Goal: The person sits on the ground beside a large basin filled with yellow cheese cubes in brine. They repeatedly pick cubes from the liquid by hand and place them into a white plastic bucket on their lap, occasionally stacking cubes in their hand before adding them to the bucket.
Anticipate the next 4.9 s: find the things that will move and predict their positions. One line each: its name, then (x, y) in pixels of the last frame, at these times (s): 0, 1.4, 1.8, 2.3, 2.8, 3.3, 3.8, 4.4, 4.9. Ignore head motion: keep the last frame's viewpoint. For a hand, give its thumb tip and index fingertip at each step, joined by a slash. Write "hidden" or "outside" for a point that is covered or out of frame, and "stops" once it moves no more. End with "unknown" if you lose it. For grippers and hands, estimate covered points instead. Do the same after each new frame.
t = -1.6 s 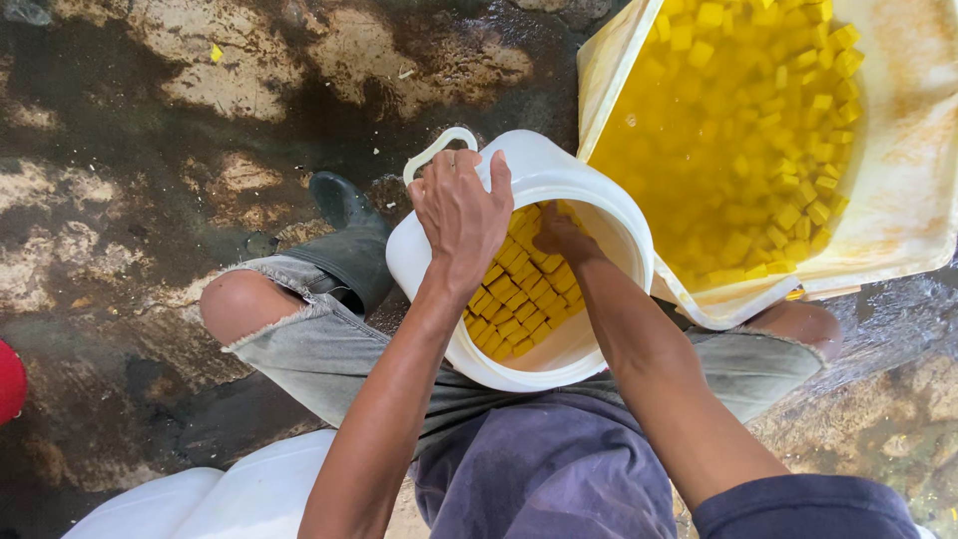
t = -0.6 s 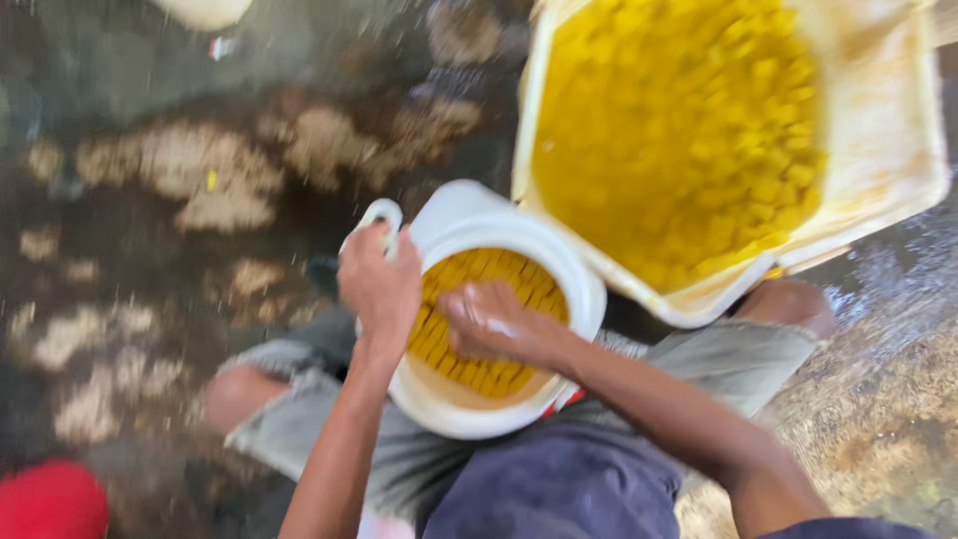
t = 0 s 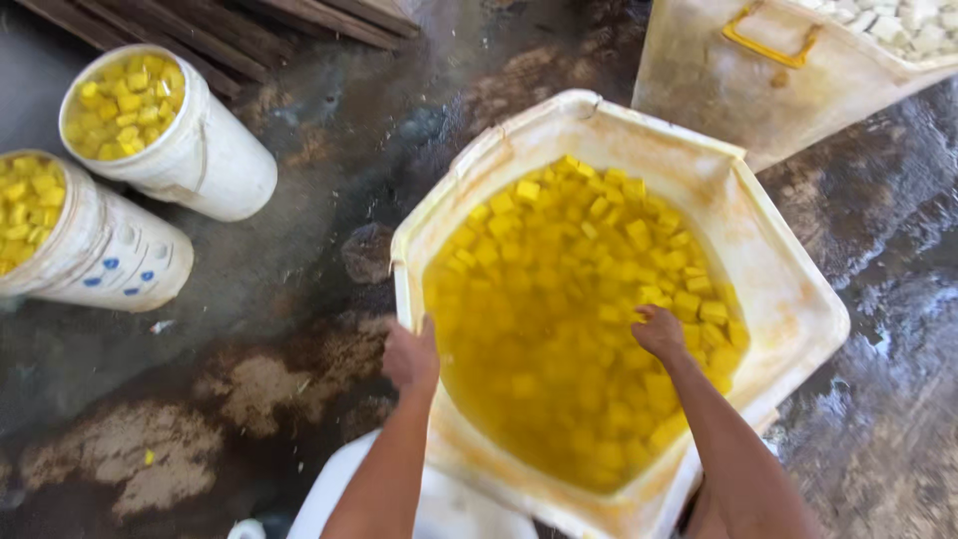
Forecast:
handful of yellow cubes: hidden hidden (679, 320) (679, 322) (646, 329) (661, 332) (656, 325) (545, 310) (422, 402)
left hand: (431, 315)/(397, 330) (400, 344)/(378, 370) (404, 342)/(382, 369) (409, 341)/(388, 369) (412, 339)/(391, 364) (415, 336)/(393, 359) (419, 335)/(396, 357) (452, 324)/(395, 306) (387, 437)/(364, 391)
right hand: (625, 321)/(631, 302) (673, 322)/(697, 301) (676, 323)/(679, 298) (660, 335)/(674, 302) (643, 352)/(646, 309) (647, 362)/(656, 317) (631, 336)/(667, 310) (554, 302)/(549, 288) (412, 419)/(436, 362)

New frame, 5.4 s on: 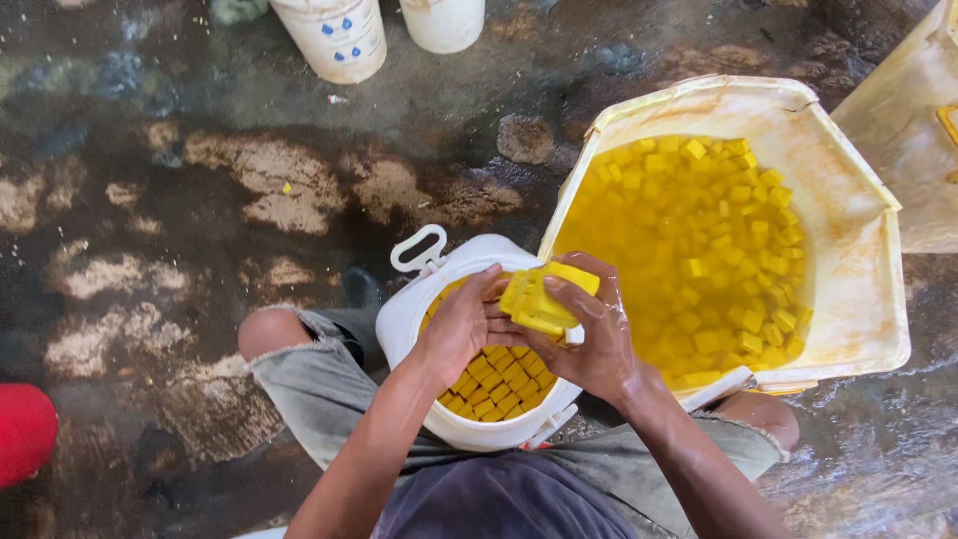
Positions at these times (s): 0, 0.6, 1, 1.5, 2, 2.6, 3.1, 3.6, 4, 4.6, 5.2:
white plastic bucket with handles: (482, 341) (482, 341) (482, 341) (496, 339) (497, 348) (490, 357) (488, 366) (492, 368) (478, 381) (465, 378) (465, 378)
handful of yellow cubes: (548, 296) (521, 277) (509, 336) (497, 296) hidden hidden hidden hidden hidden hidden hidden
left hand: (493, 270)/(526, 285) (462, 262)/(500, 295) (394, 244)/(405, 249) (462, 245)/(436, 238) (462, 252)/(440, 249) (449, 262)/(432, 254) (448, 265)/(433, 258) (448, 266)/(435, 261) (440, 275)/(433, 265) (584, 222)/(546, 216) (556, 222)/(530, 231)
right hand: (527, 323)/(554, 275) (488, 321)/(534, 254) (509, 356)/(504, 285) (479, 307)/(500, 266) (460, 282)/(463, 255) (468, 266)/(489, 254) (443, 272)/(463, 258) (437, 291)/(460, 277) (434, 338)/(434, 329) (697, 305)/(695, 304) (682, 304)/(699, 304)

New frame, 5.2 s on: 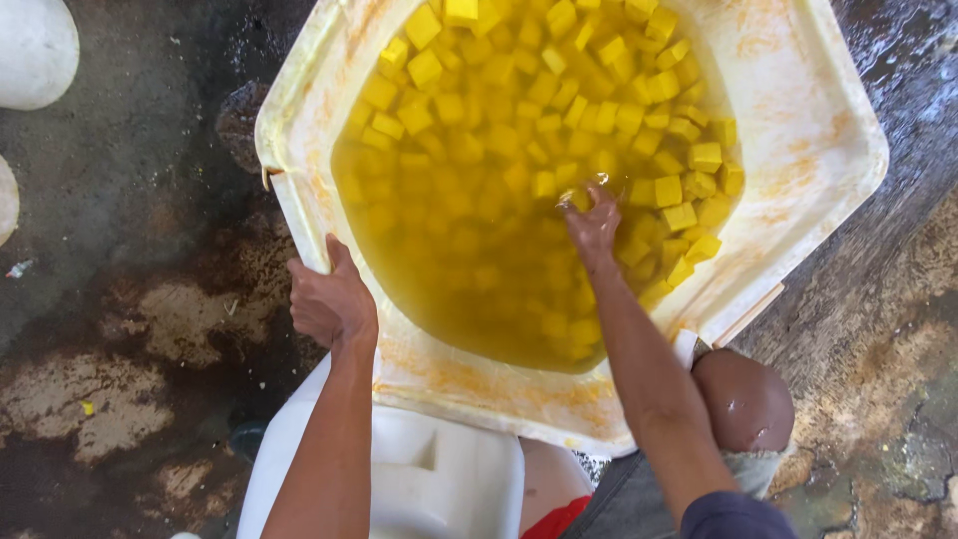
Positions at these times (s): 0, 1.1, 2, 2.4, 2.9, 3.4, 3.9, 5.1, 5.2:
handful of yellow cubes: hidden (477, 136) (422, 113) (406, 99) (394, 116) (402, 162) (327, 416) outside outside
left hand: (334, 238)/(316, 275) (339, 242)/(324, 277) (344, 242)/(333, 278) (344, 240)/(332, 272) (347, 239)/(336, 274) (345, 225)/(334, 257) (243, 405)/(334, 350) outside outside
right hand: (559, 194)/(579, 174) (484, 161)/(457, 130) (406, 123)/(432, 73) (372, 116)/(421, 69) (367, 132)/(409, 81) (390, 201)/(418, 121) (316, 508)/(302, 398) outside outside

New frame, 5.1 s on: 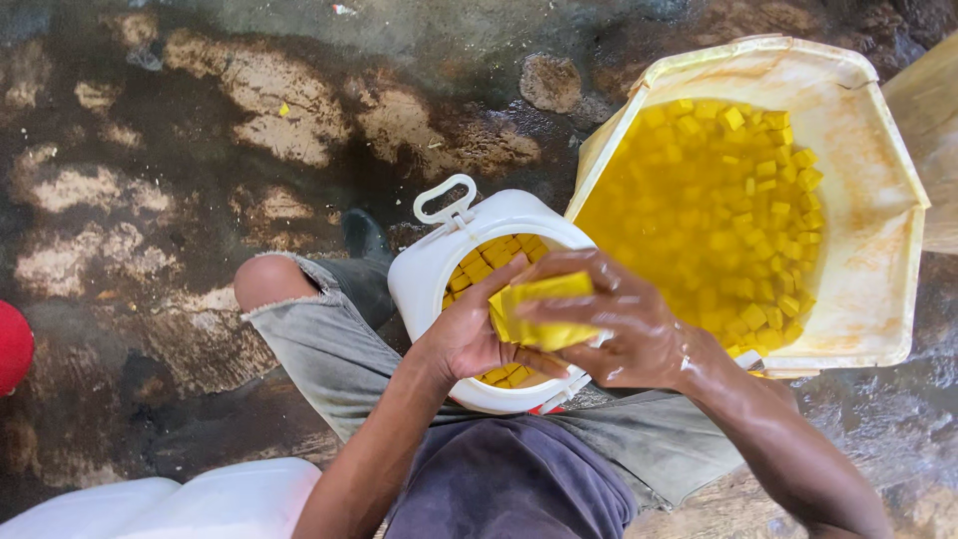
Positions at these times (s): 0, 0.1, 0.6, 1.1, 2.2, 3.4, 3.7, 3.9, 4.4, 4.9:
white plastic bucket with handles: (494, 299) (494, 299) (494, 299) (494, 299) (494, 299) (549, 323) (559, 342) (557, 343) (545, 344) (544, 355)
handful of yellow cubes: (545, 310) (534, 328) (547, 303) (559, 309) (628, 333) (585, 293) hidden hidden hidden hidden
left hand: (509, 258)/(564, 275) (512, 265)/(566, 283) (504, 269)/(573, 295) (495, 283)/(544, 260) (459, 320)/(499, 305) (360, 181)/(359, 173) (379, 175)/(374, 163) (386, 175)/(380, 160) (386, 181)/(381, 165) (393, 184)/(388, 169)
right hand: (548, 342)/(525, 301) (548, 364)/(506, 330) (551, 365)/(581, 272) (522, 349)/(597, 288) (652, 378)/(640, 257) (586, 336)/(571, 285) (586, 346)/(576, 304) (576, 343)/(570, 306) (558, 342)/(563, 297) (561, 345)/(585, 306)

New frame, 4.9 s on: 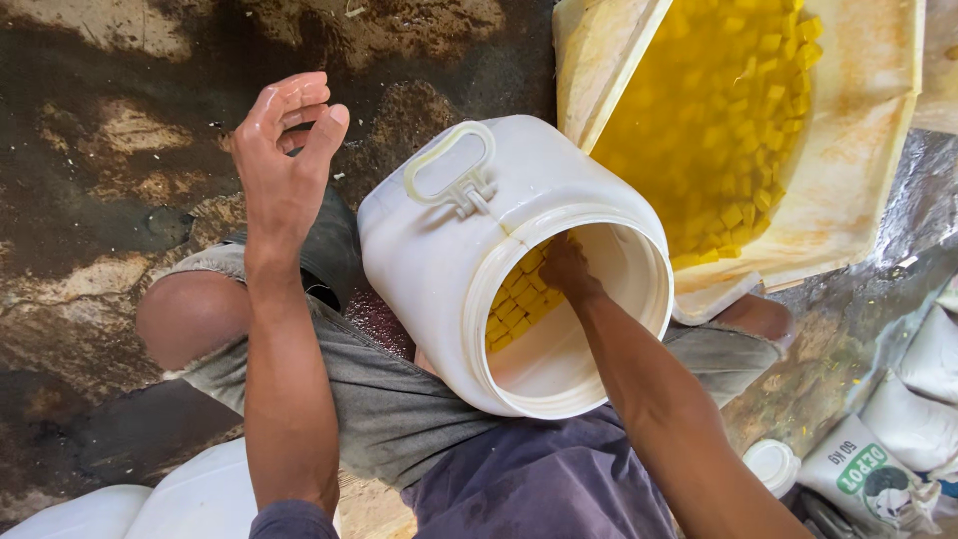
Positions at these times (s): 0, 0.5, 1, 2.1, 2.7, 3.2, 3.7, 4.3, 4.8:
white plastic bucket with handles: (516, 266) (489, 273) (479, 291) (489, 251) (489, 251) (489, 251) (489, 251) (489, 251) (498, 255)
handful of yellow cubes: hidden hidden hidden hidden (617, 74) (621, 70) (593, 39) (656, 48) (684, 251)
left hand: (340, 111)/(321, 80) (327, 130)/(311, 100) (425, 178)/(410, 148) (277, 214)/(290, 188) (293, 261)/(295, 212) (297, 267)/(294, 229) (302, 273)/(275, 233) (459, 215)/(452, 192) (540, 142)/(503, 116)
right hand: (543, 262)/(565, 214) (508, 260)/(504, 236) (682, 195)/(679, 188) (628, 130)/(646, 131) (599, 78)/(625, 64) (603, 64)/(631, 60) (564, 46)/(606, 21) (673, 54)/(665, 26) (686, 289)/(670, 198)

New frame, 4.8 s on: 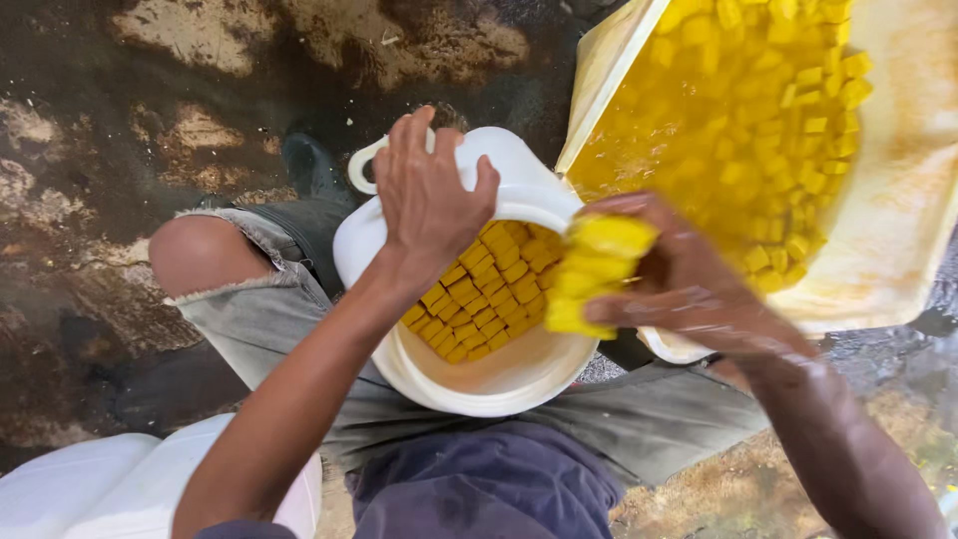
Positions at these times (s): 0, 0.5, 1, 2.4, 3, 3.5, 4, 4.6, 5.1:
white plastic bucket with handles: (472, 273) (500, 268) (501, 269) (476, 307) (480, 264) stops
handful of yellow cubes: hidden hidden hidden hidden hidden hidden (638, 103) (626, 88) (629, 83)
left hand: (484, 163)/(455, 138) (510, 150)/(480, 131) (517, 161)/(487, 140) (467, 193)/(454, 170) (376, 238)/(365, 228) (297, 268)/(304, 249) (310, 261)/(307, 222) (304, 274)/(309, 254) (369, 254)/(365, 226)
right hand: (590, 311)/(591, 222) (515, 218)/(517, 178) (478, 223)/(491, 186) (633, 217)/(628, 203) (587, 170)/(613, 157) (552, 124)/(570, 108) (629, 97)/(655, 94) (611, 84)/(645, 78) (610, 87)/(629, 79)

